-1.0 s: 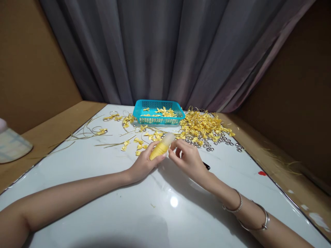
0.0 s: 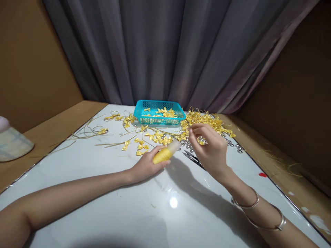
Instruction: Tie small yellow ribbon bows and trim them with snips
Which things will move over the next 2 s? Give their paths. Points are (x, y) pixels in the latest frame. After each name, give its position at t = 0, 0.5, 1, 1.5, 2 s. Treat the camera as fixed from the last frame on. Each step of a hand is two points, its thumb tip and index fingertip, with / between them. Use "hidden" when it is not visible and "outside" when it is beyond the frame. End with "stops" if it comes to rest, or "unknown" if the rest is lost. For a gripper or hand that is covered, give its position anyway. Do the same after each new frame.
yellow thread spool: (166, 153) (166, 155) (165, 159) (165, 156) (166, 161)
left hand: (170, 160)/(168, 150) (167, 163)/(170, 148) (165, 167)/(172, 153) (167, 164)/(170, 151) (165, 168)/(171, 154)
right hand: (191, 134)/(189, 140) (179, 144)/(180, 147) (178, 158)/(171, 156) (181, 155)/(181, 158) (179, 159)/(171, 157)

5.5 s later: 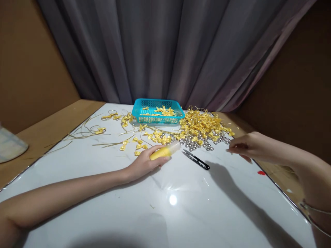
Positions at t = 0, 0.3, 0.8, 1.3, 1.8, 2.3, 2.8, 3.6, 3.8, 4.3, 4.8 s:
yellow thread spool: (165, 152) (165, 151) (164, 154) (165, 157) (166, 160) (166, 156) (162, 151) (161, 149) (161, 149) (164, 153) (165, 156)
black thread snips: (197, 160) (197, 160) (197, 160) (197, 160) (193, 157) (190, 155) (201, 145) (185, 163) (185, 161) (200, 141) (218, 128)
left hand: (168, 157)/(167, 148) (168, 157)/(168, 147) (168, 161)/(166, 149) (167, 164)/(171, 149) (168, 167)/(174, 149) (168, 163)/(169, 148) (166, 158)/(164, 149) (166, 156)/(161, 146) (166, 156)/(161, 146) (166, 161)/(164, 149) (166, 164)/(170, 147)
right hand: (228, 144)/(236, 152) (202, 151)/(199, 146) (177, 159)/(180, 171) (175, 163)/(176, 175) (182, 161)/(180, 157) (192, 153)/(192, 152) (203, 149)/(202, 154) (181, 156)/(182, 163) (183, 154)/(184, 160) (199, 138)/(199, 140) (216, 123)/(217, 122)

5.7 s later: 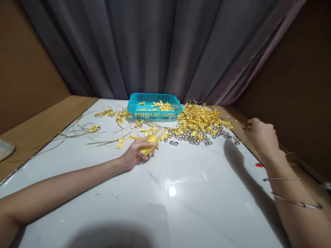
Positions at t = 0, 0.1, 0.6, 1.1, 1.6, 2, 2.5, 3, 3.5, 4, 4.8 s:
yellow thread spool: (152, 143) (153, 143) (154, 146) (155, 147) (156, 148) (157, 149) (155, 147) stops
black thread snips: (249, 124) (251, 124) (197, 135) (181, 143) (192, 138) (196, 137) (181, 150) (185, 145) (180, 148) stops
left hand: (154, 144)/(156, 148) (154, 145)/(157, 149) (155, 149)/(160, 151) (155, 151)/(160, 152) (156, 152)/(162, 149) (157, 154)/(162, 152) (159, 145)/(158, 149) (160, 148)/(160, 141) (160, 147)/(161, 143) stops

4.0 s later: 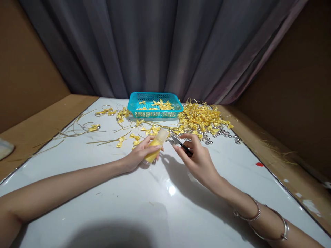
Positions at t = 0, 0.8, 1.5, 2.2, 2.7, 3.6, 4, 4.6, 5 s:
yellow thread spool: (156, 145) (157, 145) (162, 151) (163, 155) (161, 155) (156, 151) (153, 145) stops
black thread snips: (182, 147) (182, 146) (184, 142) (204, 131) (187, 148) (224, 127) (260, 122) (226, 125) (189, 143)
left hand: (161, 146)/(161, 142) (161, 147)/(162, 143) (167, 157)/(167, 149) (167, 164)/(172, 146) (166, 161)/(167, 141) (158, 148)/(165, 149) (154, 142)/(160, 143) (154, 141)/(159, 142) (155, 145)/(160, 148)
right hand: (176, 146)/(179, 141) (177, 146)/(179, 140) (180, 143)/(182, 136) (189, 131)/(199, 135) (175, 151)/(184, 150) (204, 130)/(222, 131) (238, 128)/(245, 127) (220, 136)/(222, 126) (172, 149)/(182, 148)

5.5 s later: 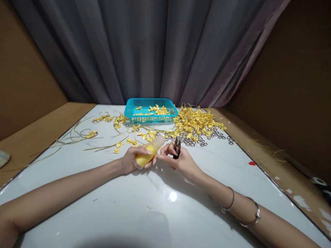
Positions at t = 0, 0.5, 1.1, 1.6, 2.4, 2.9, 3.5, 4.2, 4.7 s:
yellow thread spool: (150, 151) (151, 148) (155, 152) (156, 152) (155, 152) (154, 151) (158, 154) (163, 164) (149, 139)
black thread snips: (177, 147) (191, 144) (217, 137) (212, 134) (211, 133) (209, 134) (219, 135) (212, 107) (208, 123)
left hand: (150, 152)/(157, 154) (150, 153)/(156, 149) (156, 156)/(162, 151) (153, 157)/(160, 154) (153, 157)/(157, 156) (154, 154)/(159, 156) (159, 157)/(161, 156) (164, 174)/(167, 166) (149, 142)/(154, 144)
right hand: (159, 156)/(174, 154) (171, 152)/(190, 153) (188, 145)/(214, 148) (186, 144)/(211, 145) (186, 142)/(209, 143) (185, 142)/(208, 143) (189, 146)/(216, 149) (182, 116)/(210, 120) (191, 131)/(210, 131)

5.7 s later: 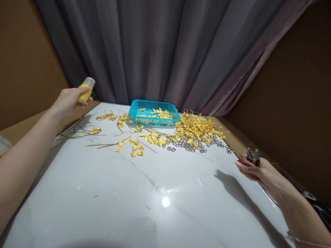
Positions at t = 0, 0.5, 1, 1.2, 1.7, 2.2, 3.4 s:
yellow thread spool: (86, 90) (77, 94) (77, 91) (84, 85) (93, 81) (101, 90) (69, 80)
black thread snips: (253, 157) (254, 165) (254, 173) (210, 158) (132, 119) (120, 107) (205, 152)
left hand: (88, 91)/(91, 93) (76, 89)/(83, 90) (77, 86)/(84, 87) (84, 79)/(94, 82) (94, 74)/(104, 80) (99, 84)/(112, 88) (79, 87)/(66, 77)

